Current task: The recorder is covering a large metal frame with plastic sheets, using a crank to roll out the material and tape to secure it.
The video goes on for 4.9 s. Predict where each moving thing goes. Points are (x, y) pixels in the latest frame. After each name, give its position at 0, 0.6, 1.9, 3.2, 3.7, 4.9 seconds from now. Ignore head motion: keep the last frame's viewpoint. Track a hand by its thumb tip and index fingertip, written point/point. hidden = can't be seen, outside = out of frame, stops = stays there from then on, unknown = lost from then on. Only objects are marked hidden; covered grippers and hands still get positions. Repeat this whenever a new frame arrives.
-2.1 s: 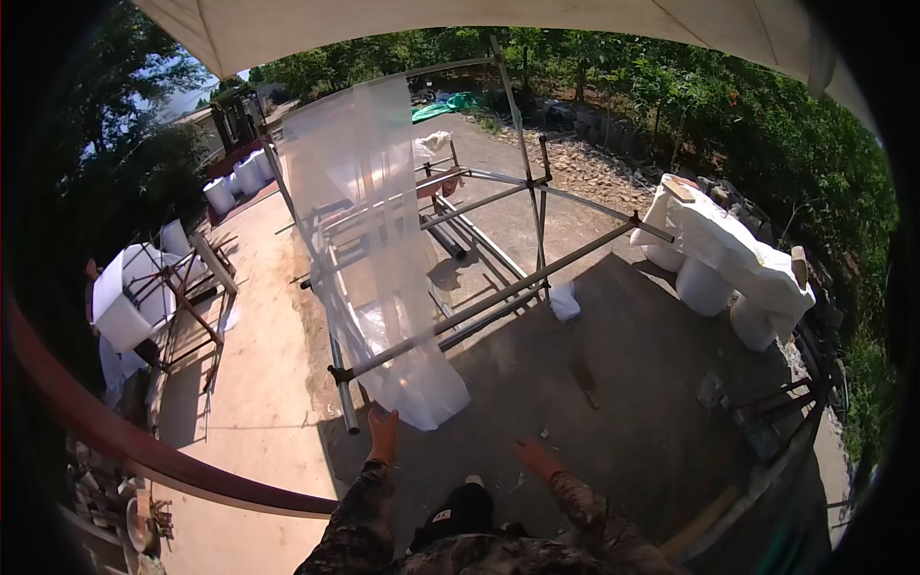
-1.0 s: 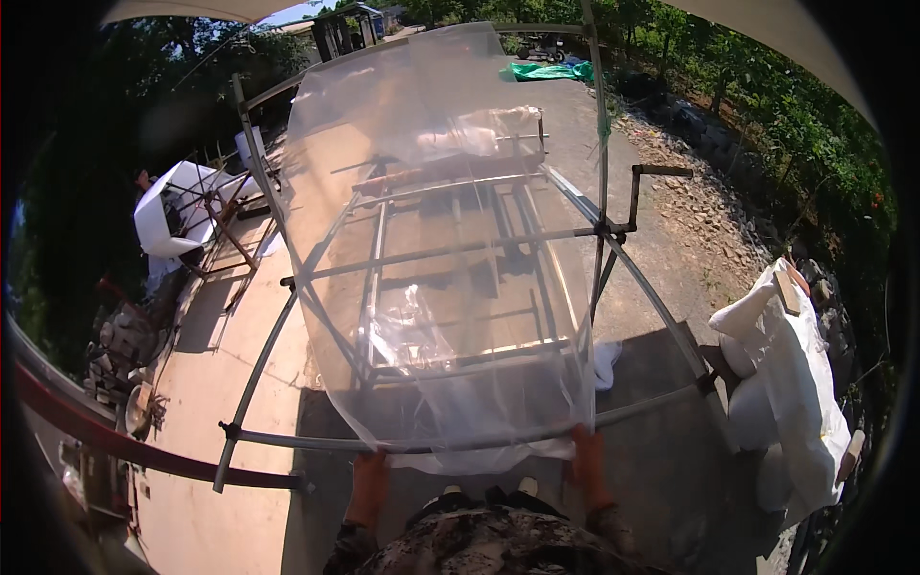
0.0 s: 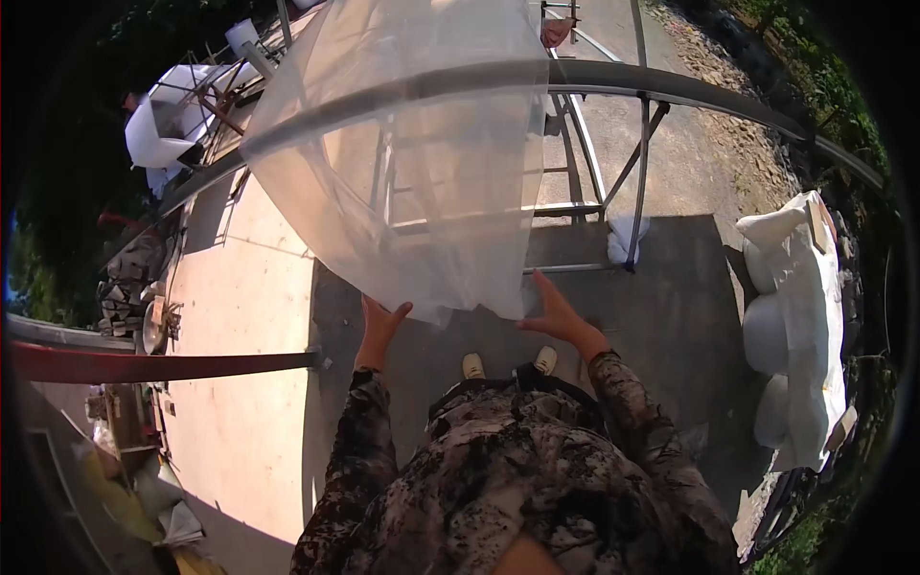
translucent plastic sheet: (417, 165) (471, 152) (467, 94) (470, 111) (460, 79) (493, 134)
metal reel frame with crank: (446, 101) (507, 107) (487, 87) (496, 101) (492, 104) (485, 112)
left hand: (416, 309)/(381, 284) (408, 287)/(407, 280) (335, 17)/(318, 16) (231, 53)/(239, 43) (294, 121)/(284, 115) (407, 162)/(410, 142)
right hand: (528, 329)/(540, 283) (567, 255)/(572, 250) (612, 23)/(628, 4) (685, 91)/(674, 78) (567, 187)/(561, 178) (594, 285)/(587, 289)

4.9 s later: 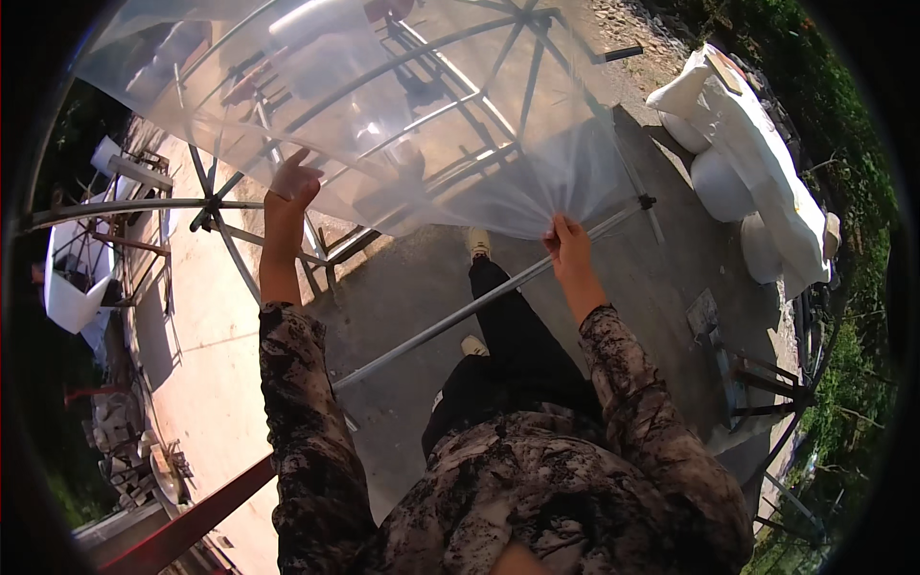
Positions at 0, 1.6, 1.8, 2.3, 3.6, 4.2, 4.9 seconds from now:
translucent plastic sheet: (388, 115) (361, 85) (358, 75) (367, 108) (370, 124) (376, 42) (380, 52)
metal reel frame with crank: (374, 93) (377, 57) (375, 63) (370, 79) (243, 172) (355, 106) (384, 89)
wide metal clamp: hidden hidden hidden hidden (135, 306) (109, 275) (485, 82)
right hand: (560, 216)/(555, 223) (539, 266)/(540, 271) (541, 263)/(542, 268) (545, 273)/(547, 276) (125, 294)/(165, 303) (114, 249)/(128, 269) (532, 117)/(495, 145)

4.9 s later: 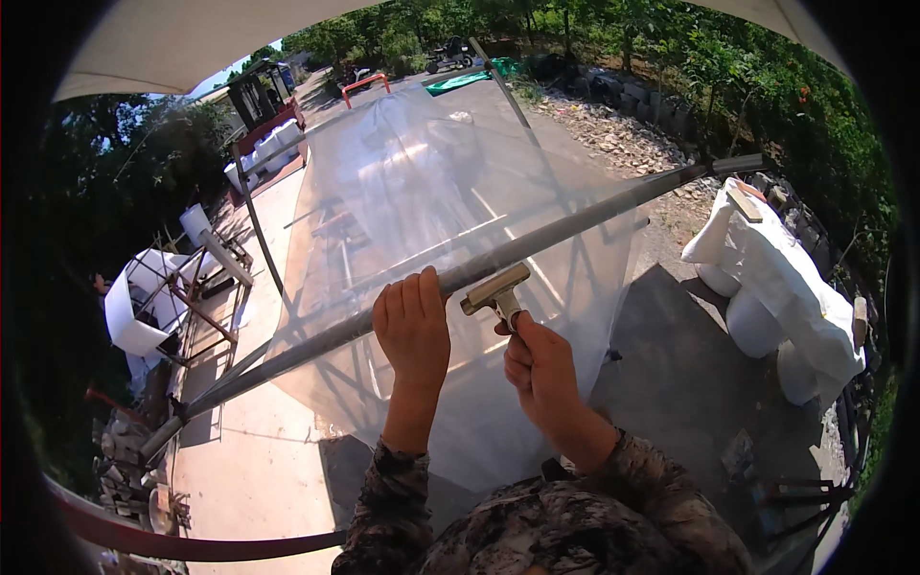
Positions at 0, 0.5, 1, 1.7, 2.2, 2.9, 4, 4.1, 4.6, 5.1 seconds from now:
translucent plastic sheet: (446, 237) (442, 238) (438, 265) (373, 258) (378, 172) (378, 172) (378, 172) (364, 178) (356, 162) (390, 136)
metal reel frame with crank: (446, 273) (439, 273) (465, 261) (484, 234) (457, 256) stops
wide metal clamp: (499, 293) (466, 293) hidden hidden hidden hidden hidden hidden hidden hidden
left hand: (440, 291)/(429, 270) (423, 317)/(423, 275) (539, 265)/(507, 243) (437, 245)/(430, 241) (538, 389)/(524, 395) (644, 235)/(638, 237) (430, 118)/(429, 123) (398, 115)/(407, 123) (413, 93)/(406, 100) (434, 90)/(430, 99)
right hand: (526, 316)/(503, 334) (489, 317)/(474, 323) (699, 418)/(691, 417) (725, 310)/(719, 313) (735, 332)/(735, 335) (653, 175)/(651, 178) (496, 132)/(494, 137) (485, 131)/(483, 135) (434, 115)/(419, 122) (431, 78)/(425, 83)

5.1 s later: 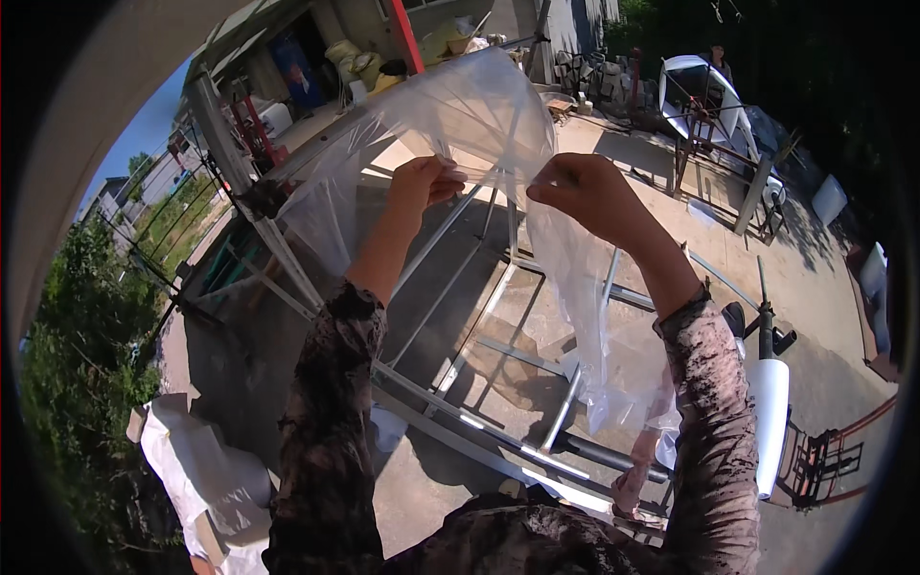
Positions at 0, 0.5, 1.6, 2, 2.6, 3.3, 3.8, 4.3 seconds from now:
translucent plastic sheet: (467, 144) (539, 263) (539, 262) (532, 240) (519, 271) (524, 306) (584, 272) (619, 277)
left hand: (438, 156)/(451, 164) (560, 243)/(529, 238) (406, 328)/(410, 330) (570, 416)/(571, 409) (621, 403)/(614, 396) (504, 430)/(499, 426) (622, 342)/(617, 345) (647, 386)/(647, 395)
right hand: (539, 191)/(545, 186) (622, 237)/(633, 212) (741, 301)/(747, 301) (585, 433)/(592, 408) (632, 418)/(635, 415) (635, 405)/(631, 395) (711, 280)/(709, 280) (783, 362)/(780, 357)

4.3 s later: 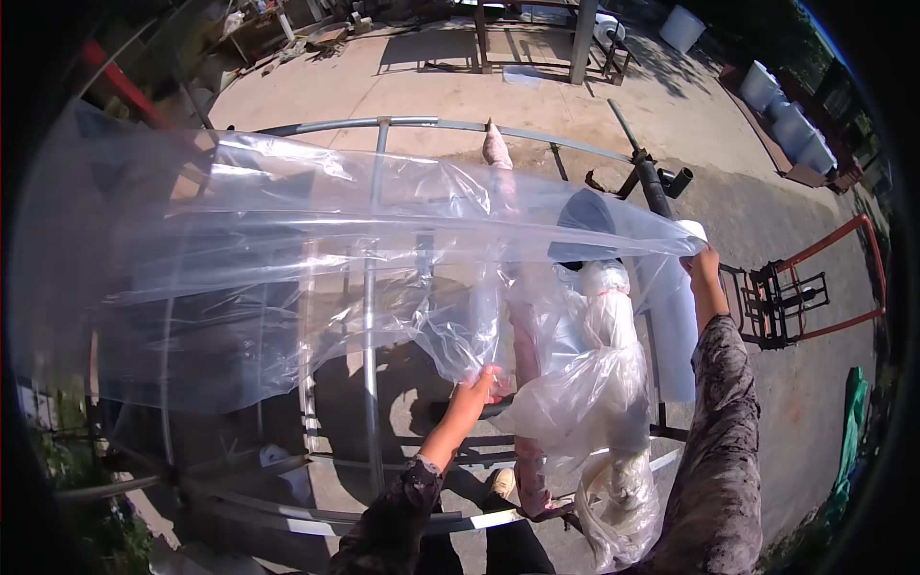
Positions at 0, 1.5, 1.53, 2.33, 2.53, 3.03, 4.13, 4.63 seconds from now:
translucent plastic sheet: (345, 259) (126, 403) (132, 416) (125, 437) (162, 454) (162, 454) (121, 448) (118, 514)
left hand: (484, 370)/(494, 373) (104, 495)/(93, 487) (84, 486)/(76, 477) outside outside unknown
right hand: (697, 240)/(689, 232) (537, 365)/(528, 365) (528, 365)/(519, 365) (448, 482)/(445, 482) (432, 492)/(421, 480) (520, 444)/(481, 409) (458, 422)/(448, 442) (282, 475)/(282, 504)

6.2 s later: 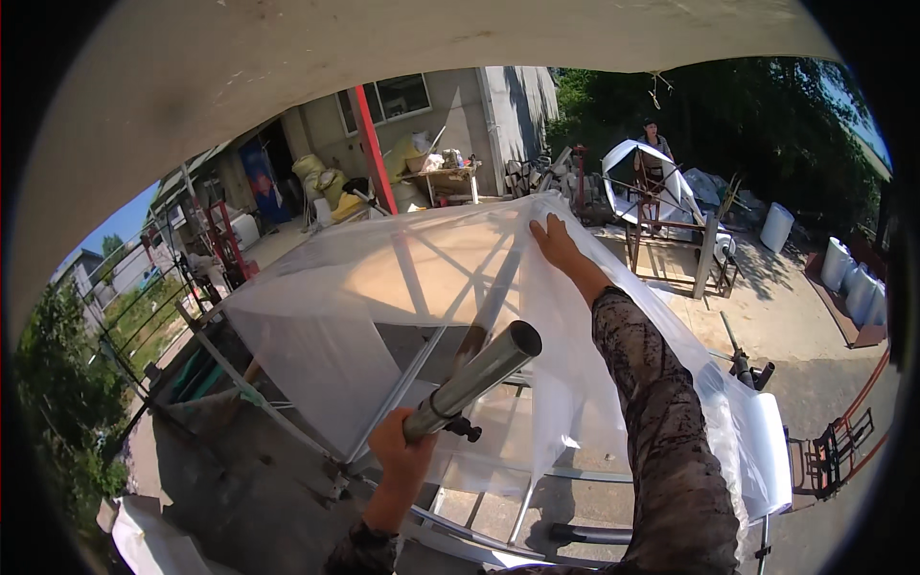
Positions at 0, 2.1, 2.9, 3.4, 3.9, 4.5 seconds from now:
translucent plastic sheet: (460, 287) (331, 444) (490, 298) (537, 340) (467, 310) (377, 404)
metal reel frame with crank: (417, 359) (354, 406) (408, 381) (415, 379) (405, 387) (400, 390)
left hand: (435, 421)/(418, 414) (305, 531)/(306, 530) outside (329, 568)/(324, 559) (269, 525)/(263, 521) (299, 535)/(293, 536)
right hand: (531, 223)/(550, 212) (251, 508)/(250, 502) outside (315, 564)/(313, 553) (237, 514)/(235, 508) (289, 526)/(284, 522)

